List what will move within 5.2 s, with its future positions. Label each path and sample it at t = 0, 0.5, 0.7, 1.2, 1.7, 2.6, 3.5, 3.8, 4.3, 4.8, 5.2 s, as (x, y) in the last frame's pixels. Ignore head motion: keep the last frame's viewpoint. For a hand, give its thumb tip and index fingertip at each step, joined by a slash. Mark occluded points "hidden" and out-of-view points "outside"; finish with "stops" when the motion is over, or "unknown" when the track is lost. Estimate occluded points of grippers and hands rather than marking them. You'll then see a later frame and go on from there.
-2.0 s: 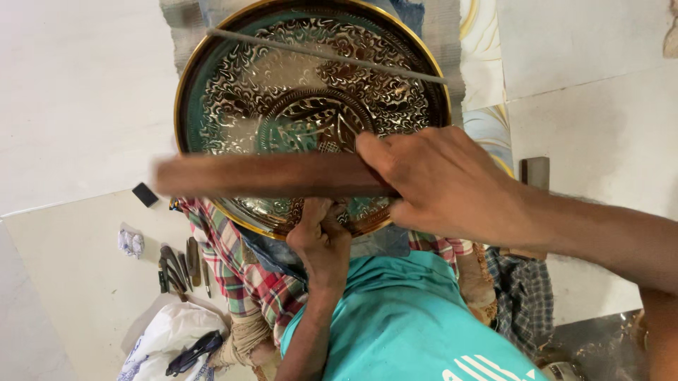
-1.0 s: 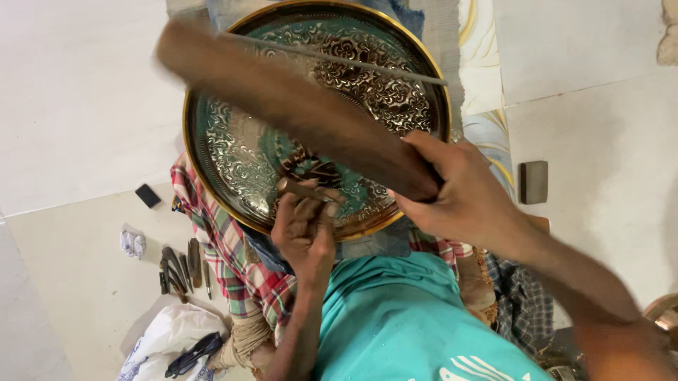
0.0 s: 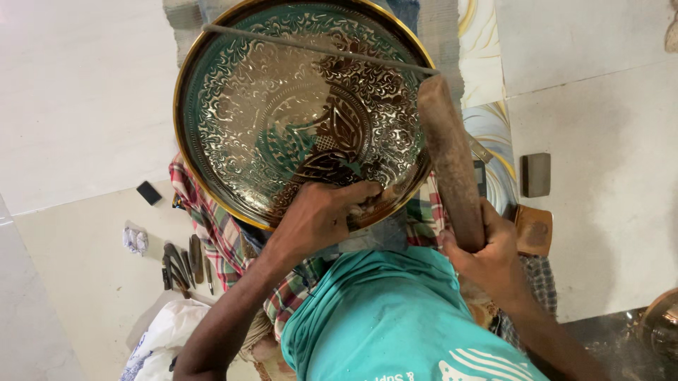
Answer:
wooden mallet stick: (453, 169) (406, 186) (491, 163) (409, 177) (397, 181) (418, 160) (412, 174) (404, 183) (466, 167) (409, 171) (412, 158)
left hand: (359, 218)/(378, 187) (362, 219)/(375, 192) (356, 218)/(373, 193) (334, 214)/(363, 179) (337, 217)/(364, 182) (345, 224)/(370, 187) (359, 219)/(371, 188) (357, 218)/(375, 187) (368, 218)/(375, 186) (339, 210)/(365, 181) (331, 212)/(363, 183)
right hand: (447, 232)/(458, 215) (439, 242)/(449, 222) (439, 229)/(451, 218) (425, 238)/(437, 212) (440, 235)/(444, 198) (435, 224)/(443, 202) (427, 239)/(437, 212) (445, 231)/(454, 207) (438, 218)/(448, 201) (426, 234)/(439, 206) (443, 215)/(452, 195)

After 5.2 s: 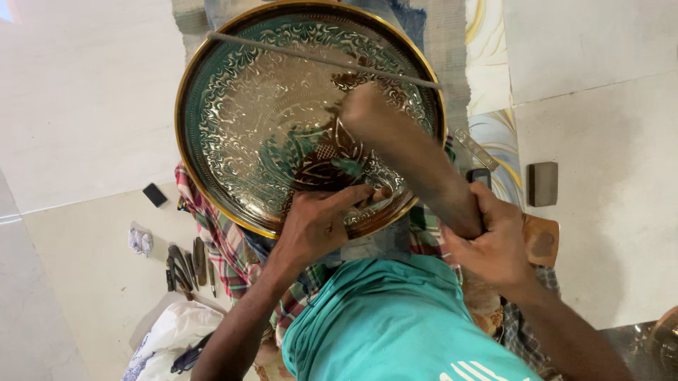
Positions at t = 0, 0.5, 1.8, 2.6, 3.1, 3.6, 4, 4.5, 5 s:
wooden mallet stick: (417, 164) (389, 182) (425, 179) (403, 167) (396, 166) (448, 128) (391, 171) (415, 154) (407, 158)
small metal chisel: (375, 197) (364, 201) (377, 189) (375, 190) (366, 188) (369, 188) (358, 191) (374, 187) (376, 190)
left hand: (335, 216)/(367, 188) (338, 223)/(367, 190) (343, 210)/(369, 182) (347, 214)/(370, 184) (341, 201)/(365, 177) (344, 201)/(362, 179) (341, 206)/(361, 176) (342, 213)/(363, 180) (348, 213)/(369, 182)
right hand: (448, 222)/(457, 202) (445, 239)/(447, 194) (419, 244)/(430, 221) (453, 224)/(455, 194) (447, 225)/(445, 197) (439, 203)/(449, 188) (448, 223)/(450, 188) (451, 212)/(460, 191) (454, 214)/(460, 188)

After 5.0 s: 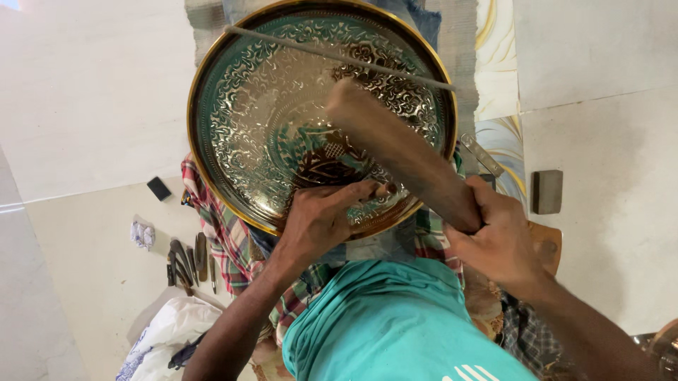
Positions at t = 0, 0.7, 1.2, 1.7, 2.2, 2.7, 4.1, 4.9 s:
wooden mallet stick: (410, 161) (410, 161) (385, 168) (365, 163) (363, 145) (360, 137) (371, 155) (353, 140)
small metal chisel: (378, 192) (353, 182) (355, 190) (353, 190) (358, 183) (357, 184) (360, 183) (355, 178)
left hand: (349, 213)/(372, 183) (338, 192)/(356, 169) (337, 205)/(356, 180) (336, 206)/(349, 170) (337, 196)/(354, 168) (333, 202)/(349, 183) (336, 200)/(352, 171) (336, 193)/(350, 170)
right hand: (455, 218)/(462, 193) (415, 239)/(423, 209) (454, 220)/(458, 183) (455, 208)/(445, 170) (431, 210)/(431, 176) (435, 206)/(444, 172) (453, 203)/(449, 165) (450, 200)/(448, 165)

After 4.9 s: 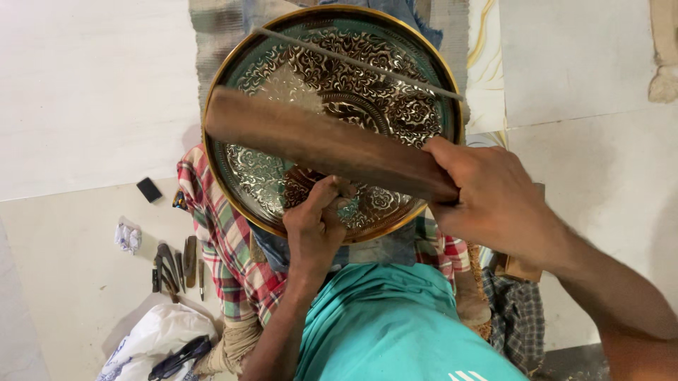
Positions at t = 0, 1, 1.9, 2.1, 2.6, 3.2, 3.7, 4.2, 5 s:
wooden mallet stick: (344, 150) (304, 123) (304, 162) (302, 161) (306, 165) (306, 140) (263, 115) (282, 143) (270, 158)
small metal chisel: (344, 188) (328, 191) (324, 198) (325, 199) (330, 197) (327, 187) (320, 183) (323, 185) (312, 194)
left hand: (325, 202)/(340, 179) (316, 199)/(327, 183) (316, 207)/(326, 182) (315, 208)/(327, 187) (319, 209)/(330, 186) (317, 204)/(325, 178) (312, 200)/(319, 186) (312, 197)/(314, 173) (307, 198)/(317, 186)
right hand: (437, 211)/(436, 177) (400, 195)/(395, 161) (407, 209)/(398, 167) (410, 208)/(403, 172) (409, 204)/(395, 163) (408, 198)/(408, 162) (392, 184)/(398, 157) (386, 194)/(384, 152) (387, 197)/(382, 157)

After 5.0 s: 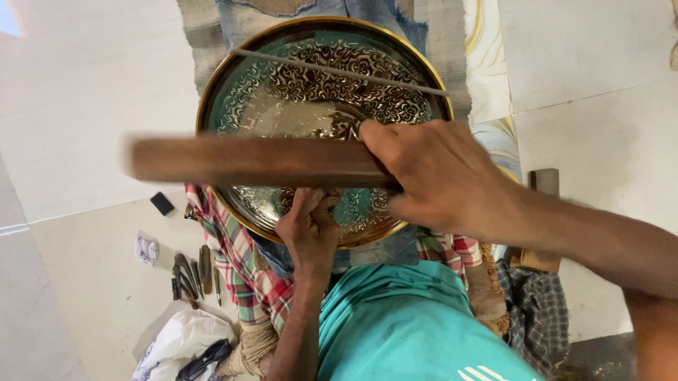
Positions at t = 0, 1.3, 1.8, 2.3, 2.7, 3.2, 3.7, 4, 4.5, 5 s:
wooden mallet stick: (278, 162) (279, 141) (313, 139) (310, 181) (282, 164) (254, 160) (298, 164) (307, 183) (290, 179) (294, 180)
small metal chisel: (323, 194) (334, 186) (306, 195) (311, 193) (315, 190) (298, 190) (325, 192) (326, 208) stops
left hand: (319, 197)/(327, 185) (331, 199)/(332, 174) (318, 205)/(310, 187) (323, 209)/(312, 182) (324, 208)/(316, 183) (319, 200)/(310, 186) (318, 199)/(313, 177) (321, 198)/(320, 183) (317, 206)/(318, 192) (320, 204)/(324, 188)
right hand: (397, 192)/(389, 152) (394, 183)/(392, 144) (409, 189)/(403, 152) (410, 180)/(389, 151) (393, 174)/(374, 139) (383, 186)/(368, 149) (413, 190)/(375, 143) (410, 193)/(384, 157) (395, 193)/(375, 151) (402, 190)/(392, 159)

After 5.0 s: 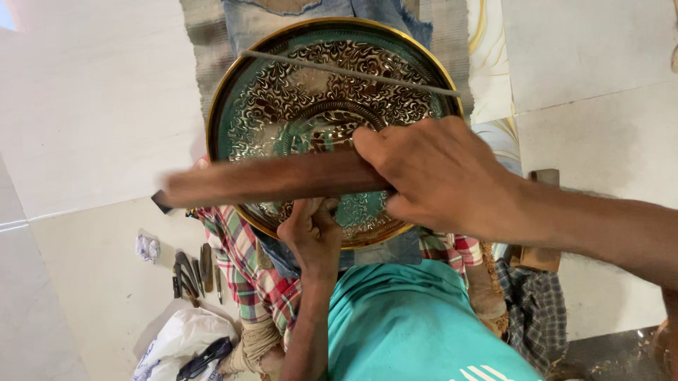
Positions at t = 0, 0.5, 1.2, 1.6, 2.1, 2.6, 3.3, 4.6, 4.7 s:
wooden mallet stick: (295, 178) (282, 162) (489, 66) (570, 41) (526, 67) (538, 125) (494, 142) (331, 186) (317, 173)
small metal chisel: (326, 203) (328, 193) (310, 187) (216, 182) (193, 129) (195, 210) (336, 193) (346, 215) (346, 210)
round engraved brass tray: (335, 133) (335, 133) (334, 130) (340, 117) (350, 105) (351, 117) (347, 125) stops
left hand: (320, 202)/(324, 186) (326, 204)/(326, 187) (329, 200)/(315, 181) (252, 179)/(223, 171) (216, 137)/(192, 106) (211, 200)/(189, 195) (348, 214)/(342, 188) (341, 228)/(345, 217) (337, 228)/(343, 208)
right hand: (402, 188)/(393, 158) (391, 183)/(376, 138) (428, 163)/(449, 152) (462, 116)/(483, 105) (452, 139)/(465, 130) (452, 181)/(468, 176) (438, 193)/(451, 190) (432, 198)/(416, 172) (423, 201)/(409, 172)

